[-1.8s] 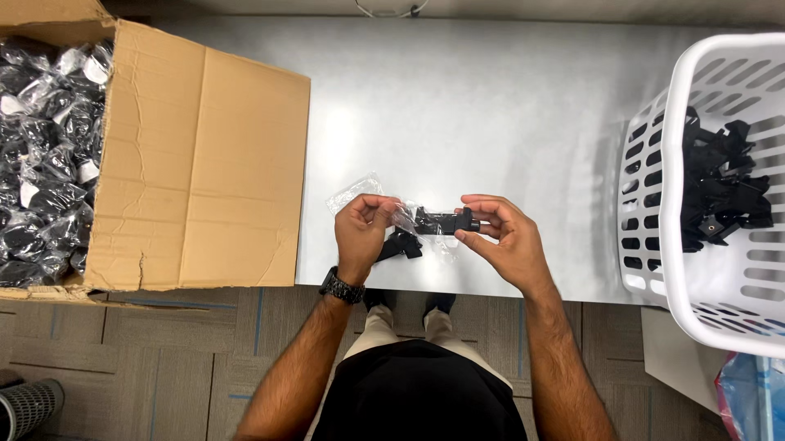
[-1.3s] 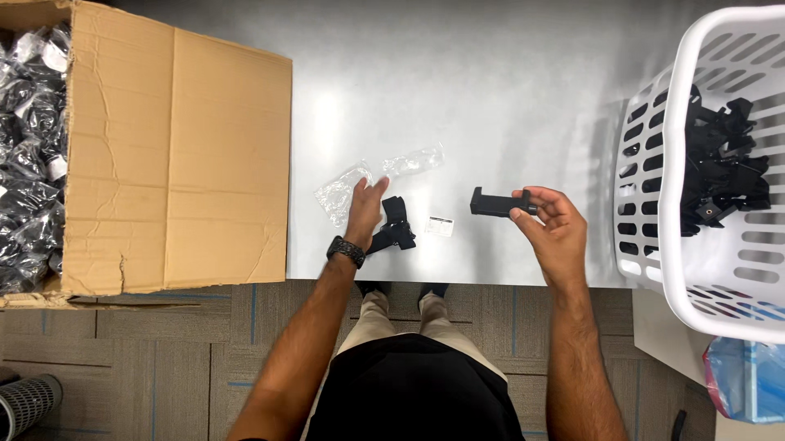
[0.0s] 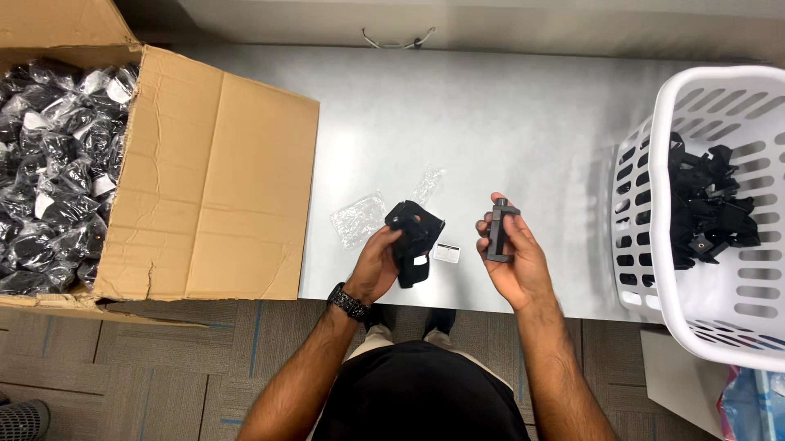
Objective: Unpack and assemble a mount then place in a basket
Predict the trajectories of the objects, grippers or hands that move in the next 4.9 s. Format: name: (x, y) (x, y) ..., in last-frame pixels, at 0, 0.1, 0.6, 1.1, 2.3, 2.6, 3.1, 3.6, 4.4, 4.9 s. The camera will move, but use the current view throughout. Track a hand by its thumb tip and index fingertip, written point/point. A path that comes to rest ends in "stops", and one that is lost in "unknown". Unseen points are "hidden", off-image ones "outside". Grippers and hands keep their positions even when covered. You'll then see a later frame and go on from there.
black phone clamp: (499, 232) (502, 231) (496, 240) (483, 229) (451, 232) (447, 237) (454, 238) (461, 246) (452, 252) (451, 247)
black head strap mount: (413, 240) (414, 246) (414, 251) (413, 255) (396, 241) stops
left hand: (408, 229)/(414, 220) (407, 229)/(416, 222) (427, 247)/(428, 235) (433, 261)/(436, 235) (436, 256)/(427, 227) (432, 246)/(427, 212) (431, 241)/(427, 206) (438, 255)/(432, 221) (427, 244)/(419, 246) (428, 243)/(416, 245)
right hand: (505, 217)/(495, 198) (505, 216)/(492, 195) (505, 224)/(479, 209) (469, 250)/(473, 212) (453, 252)/(458, 230) (450, 249)/(451, 235) (458, 282)/(451, 224) (471, 269)/(456, 234) (459, 253)/(455, 245) (458, 282)/(452, 239)

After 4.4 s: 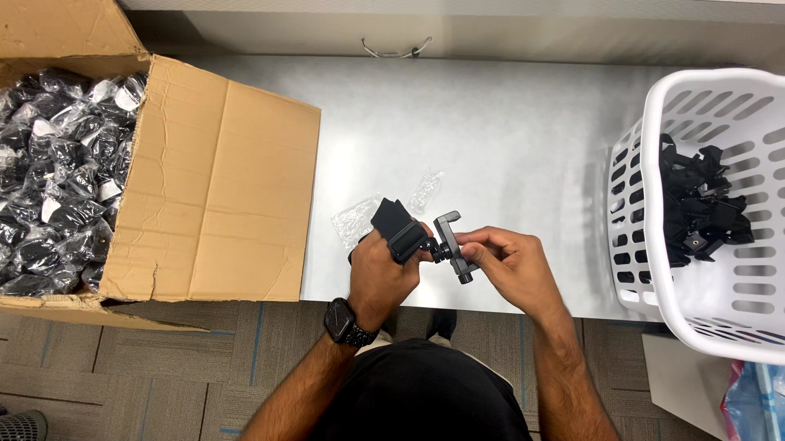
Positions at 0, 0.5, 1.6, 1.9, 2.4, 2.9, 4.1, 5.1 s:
black phone clamp: (454, 247) (452, 243) (451, 242) (454, 242) (455, 249) (457, 253) (461, 267) (451, 249)
left hand: (429, 240)/(422, 241) (431, 238)/(419, 241) (422, 236)/(417, 233) (430, 244)/(426, 234) (435, 245)/(432, 230) (439, 252)/(434, 234) (445, 259)/(435, 241) (436, 246)/(420, 239)
right hand: (460, 248)/(456, 241) (460, 277)/(454, 235) (453, 276)/(454, 238) (454, 259)/(454, 236) (457, 240)/(458, 251) (462, 246)/(441, 227) (449, 271)/(441, 244) (454, 234)/(449, 245)

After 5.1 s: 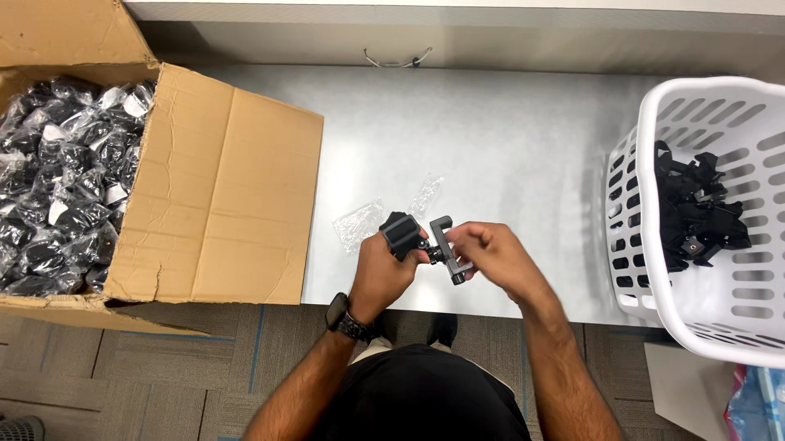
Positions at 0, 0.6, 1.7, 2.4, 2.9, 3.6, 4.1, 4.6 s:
black phone clamp: (449, 250) (448, 252) (456, 247) (453, 254) (453, 249) (451, 245) (453, 251) (441, 228)
left hand: (434, 247)/(418, 240) (433, 245)/(429, 238) (436, 244)/(434, 240) (438, 254)/(429, 243) (443, 254)/(431, 247) (440, 247)/(428, 237) (438, 251)/(425, 240) (431, 233)/(426, 225)
right hand: (452, 235)/(447, 246) (439, 262)/(433, 235) (459, 242)/(453, 217) (441, 268)/(440, 243) (439, 248)/(444, 253) (450, 255)/(441, 222) (435, 267)/(430, 245) (428, 251)/(431, 208)

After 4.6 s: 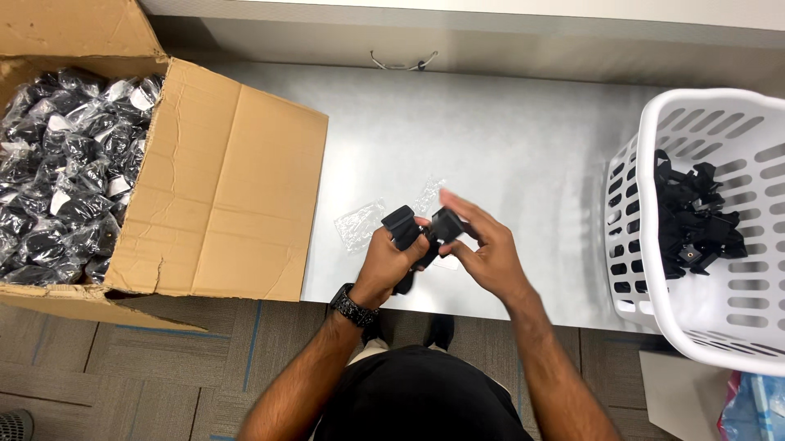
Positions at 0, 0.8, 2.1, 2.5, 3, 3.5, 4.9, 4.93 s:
black phone clamp: (445, 227) (428, 206) (407, 190) (431, 202) (447, 192) (489, 184) (484, 245) (481, 250)
black head strap mount: (406, 239) (416, 253) (421, 219) (433, 244) (438, 246) (441, 248) (407, 246) (405, 247)
left hand: (435, 232)/(430, 224) (415, 219)/(421, 226) (439, 243)/(441, 226) (452, 279)/(435, 278) (460, 282)/(445, 304) (453, 285)/(461, 269) (386, 264)/(400, 253) (393, 264)/(406, 251)
right hand: (432, 249)/(436, 207) (436, 261)/(440, 227) (457, 241)/(439, 234) (472, 225)/(437, 227) (481, 224)/(464, 224) (476, 212)/(464, 211) (456, 264)/(457, 231) (452, 266)/(456, 231)

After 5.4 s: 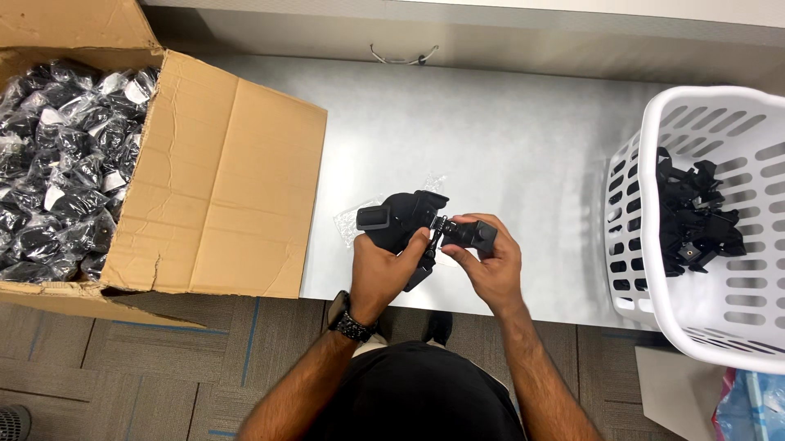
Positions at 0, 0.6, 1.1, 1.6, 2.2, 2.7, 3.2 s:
black phone clamp: (472, 236) (469, 239) (538, 233) (685, 272) outside outside (691, 279)
black head strap mount: (402, 229) (407, 229) (455, 245) (599, 267) (715, 276) outside (673, 305)
left hand: (432, 222)/(427, 231) (431, 212)/(426, 231) (458, 263)/(465, 247) (518, 312)/(537, 277) (616, 278)/(621, 257) (579, 267)/(584, 261) (639, 284)/(637, 277)
right hand: (443, 248)/(456, 220) (444, 243)/(458, 223) (520, 238)/(531, 229) (687, 273)/(687, 268) outside outside (686, 284)/(693, 279)

